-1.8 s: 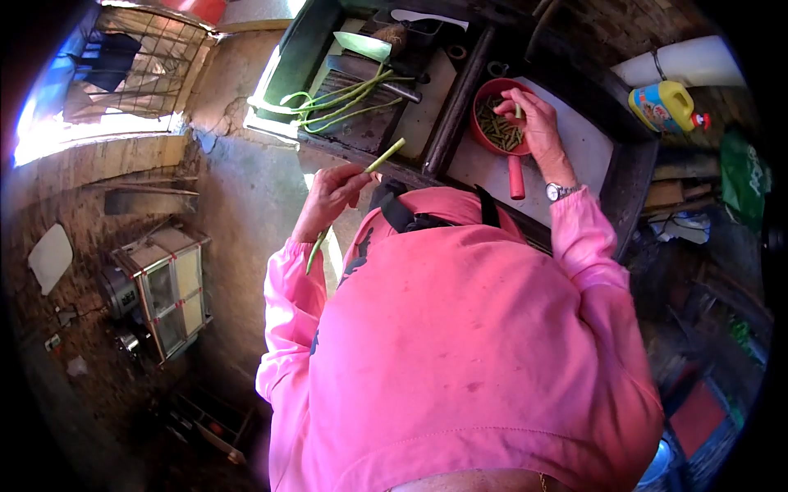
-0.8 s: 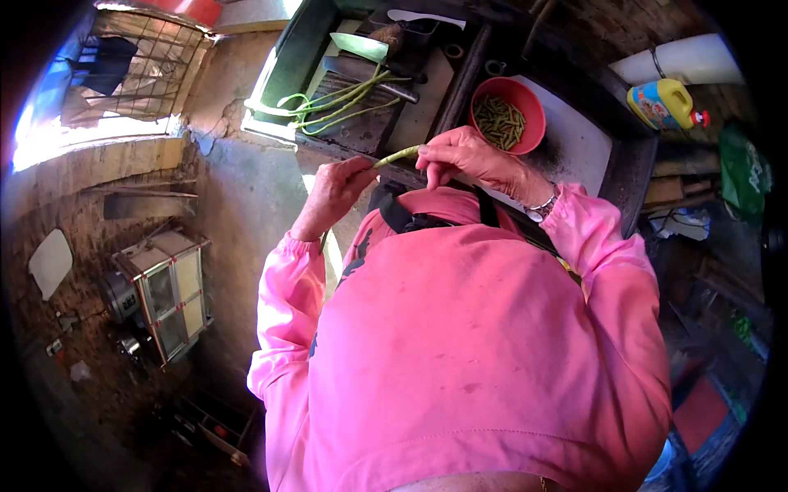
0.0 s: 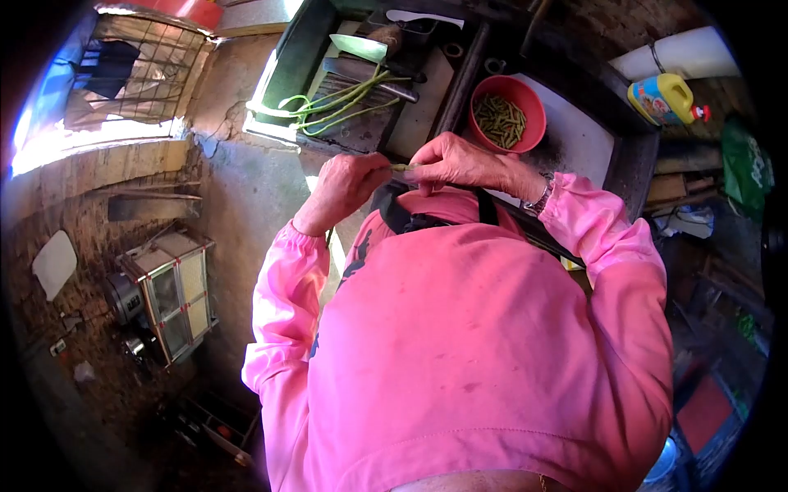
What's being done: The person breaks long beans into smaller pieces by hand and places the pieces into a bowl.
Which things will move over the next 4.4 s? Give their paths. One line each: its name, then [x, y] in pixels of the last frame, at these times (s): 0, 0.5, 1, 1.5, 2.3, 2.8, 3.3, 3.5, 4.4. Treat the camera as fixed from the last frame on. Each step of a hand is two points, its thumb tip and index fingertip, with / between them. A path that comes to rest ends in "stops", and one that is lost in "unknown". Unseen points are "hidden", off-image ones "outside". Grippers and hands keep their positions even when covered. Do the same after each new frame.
long green bean: [396, 167] [369, 169] [391, 162] [377, 158] [367, 162] [389, 149] [411, 134] [416, 135] [415, 143]
left hand: [387, 174]/[385, 168] [373, 171]/[375, 180] [389, 171]/[392, 139] [378, 167]/[374, 162] [369, 168]/[372, 179] [390, 155]/[394, 164] [412, 144]/[416, 145] [414, 147]/[409, 138] [362, 159]/[359, 158]
right hand: [408, 174]/[416, 185] [505, 63]/[489, 68] [443, 114]/[441, 99] [418, 153]/[426, 159] [495, 70]/[478, 75] [488, 99]/[475, 105] [431, 136]/[420, 131] [423, 132]/[417, 125] [427, 123]/[423, 122]

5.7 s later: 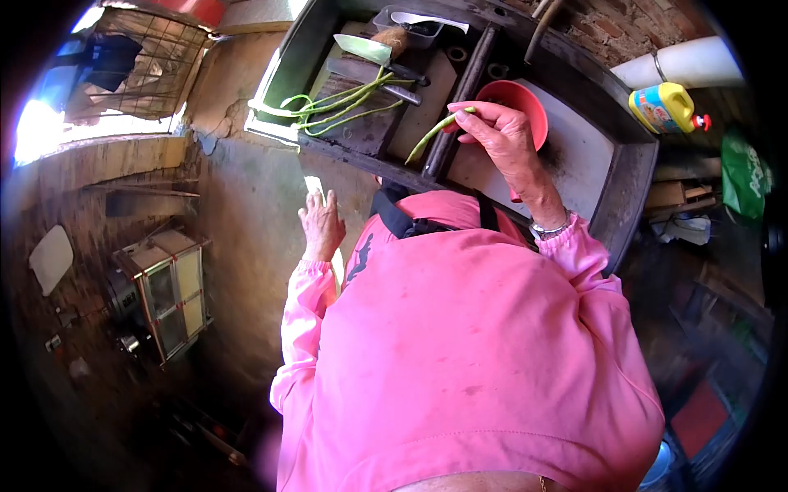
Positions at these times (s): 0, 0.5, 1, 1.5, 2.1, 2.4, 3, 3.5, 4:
long green bean: [433, 132] [420, 144] [397, 155] [381, 155] [409, 148] [406, 155] [436, 137] [427, 164] [411, 150]
left hand: [330, 211]/[330, 190] [392, 176]/[391, 165] [371, 159]/[370, 153] [367, 171]/[368, 169] [405, 167]/[402, 149] [396, 151]/[392, 138] [389, 183]/[382, 161] [398, 172]/[400, 167] [399, 158]/[400, 153]
right hand: [460, 113]/[449, 108] [441, 138]/[431, 130] [422, 168]/[422, 177] [472, 104]/[457, 103] [412, 150]/[405, 153] [407, 162]/[406, 162] [451, 123]/[434, 126] [454, 128]/[441, 125] [449, 139]/[439, 152]

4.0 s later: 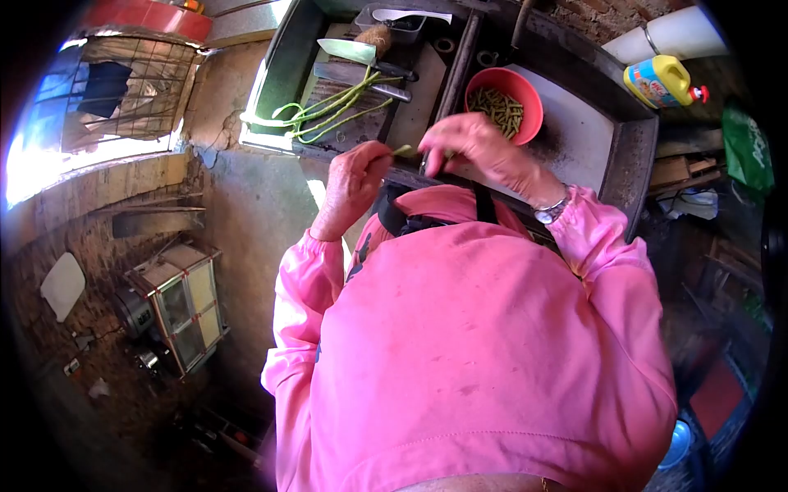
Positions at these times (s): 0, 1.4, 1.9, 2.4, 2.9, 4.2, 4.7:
long green bean: [315, 137] [315, 137] [315, 137] [318, 133] [286, 125] [306, 181] [311, 189]
left hand: [387, 161]/[389, 156] [380, 146]/[384, 136] [391, 150]/[392, 144] [335, 137]/[337, 129] [290, 127]/[291, 119] [306, 186]/[307, 177] [317, 193]/[316, 182]
right hand: [433, 138]/[426, 151] [482, 113]/[484, 115] [507, 129]/[508, 123] [447, 132]/[447, 126] [446, 135]/[446, 129] [407, 122]/[394, 125] [395, 153]/[383, 152]

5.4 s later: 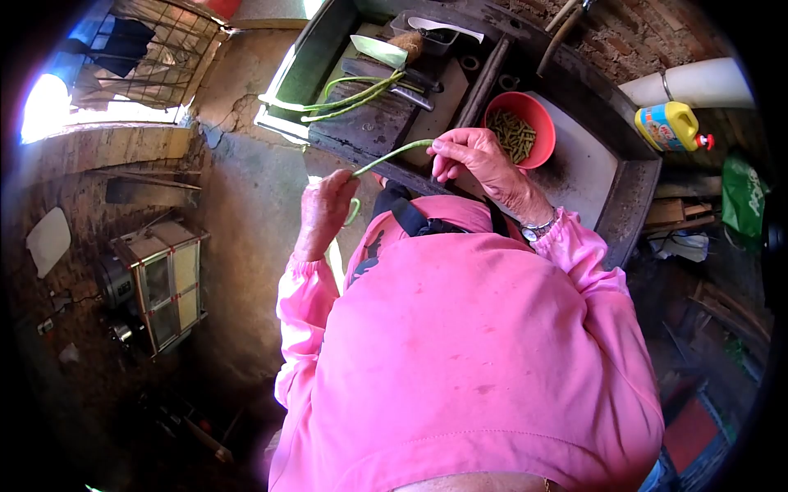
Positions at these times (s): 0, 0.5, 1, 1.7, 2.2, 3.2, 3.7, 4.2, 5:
long green bean: [352, 176] [395, 177] [381, 177] [384, 175] [407, 169] [416, 161] [420, 173] [414, 166] [405, 164]
left hand: [354, 183]/[350, 180] [396, 187]/[391, 190] [381, 183]/[380, 180] [381, 185]/[378, 179] [403, 177]/[394, 179] [415, 171]/[407, 169] [418, 180]/[412, 179] [408, 178]/[404, 175] [401, 174]/[398, 172]
right hand: [438, 141]/[433, 157] [441, 117]/[439, 126] [482, 160]/[484, 157] [446, 166]/[446, 155] [452, 126]/[445, 139] [454, 132]/[447, 144] [506, 121]/[512, 113] [453, 156]/[460, 161] [500, 119]/[503, 108]

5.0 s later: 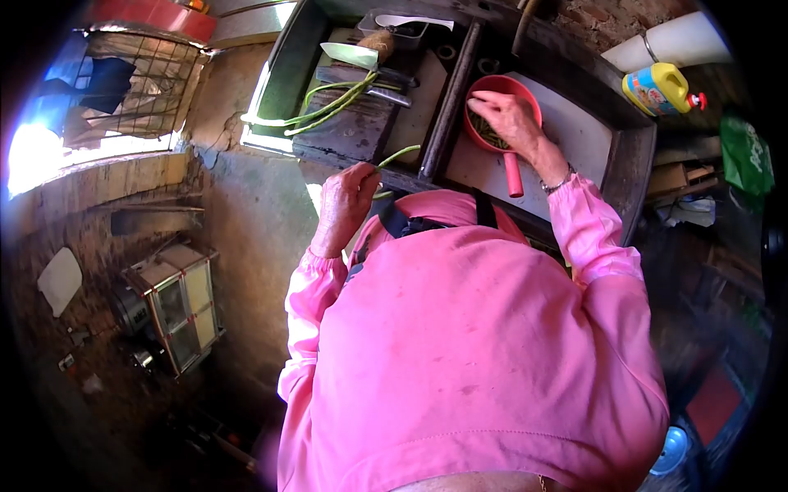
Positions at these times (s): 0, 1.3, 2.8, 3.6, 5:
long green bean: [378, 167] [396, 169] [394, 168] [374, 162] [391, 151]
left hand: [377, 178]/[374, 176] [387, 174]/[385, 171] [389, 177]/[385, 173] [372, 174]/[367, 175] [392, 159]/[388, 156]
right hand: [474, 106]/[476, 94] [432, 148]/[422, 155] [438, 129]/[436, 138] [485, 73]/[466, 76] [442, 118]/[440, 103]

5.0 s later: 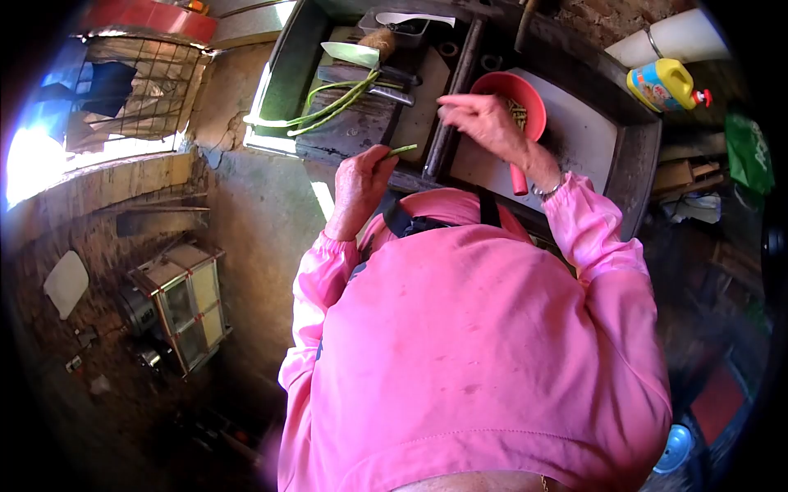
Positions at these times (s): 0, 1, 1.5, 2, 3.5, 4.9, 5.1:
long green bean: [393, 153] [395, 150] [384, 150] [405, 166] [369, 138] hidden hidden
left hand: [394, 160]/[391, 157] [387, 160]/[385, 156] [382, 166]/[381, 169] [399, 171]/[392, 168] [368, 139]/[378, 142] [335, 89]/[338, 79] [335, 94]/[337, 85]
right hand: [444, 118]/[442, 102] [413, 146]/[407, 167] [500, 66]/[478, 69] [409, 166]/[414, 178] [395, 164]/[393, 163] [477, 124]/[478, 120] [480, 129]/[483, 125]

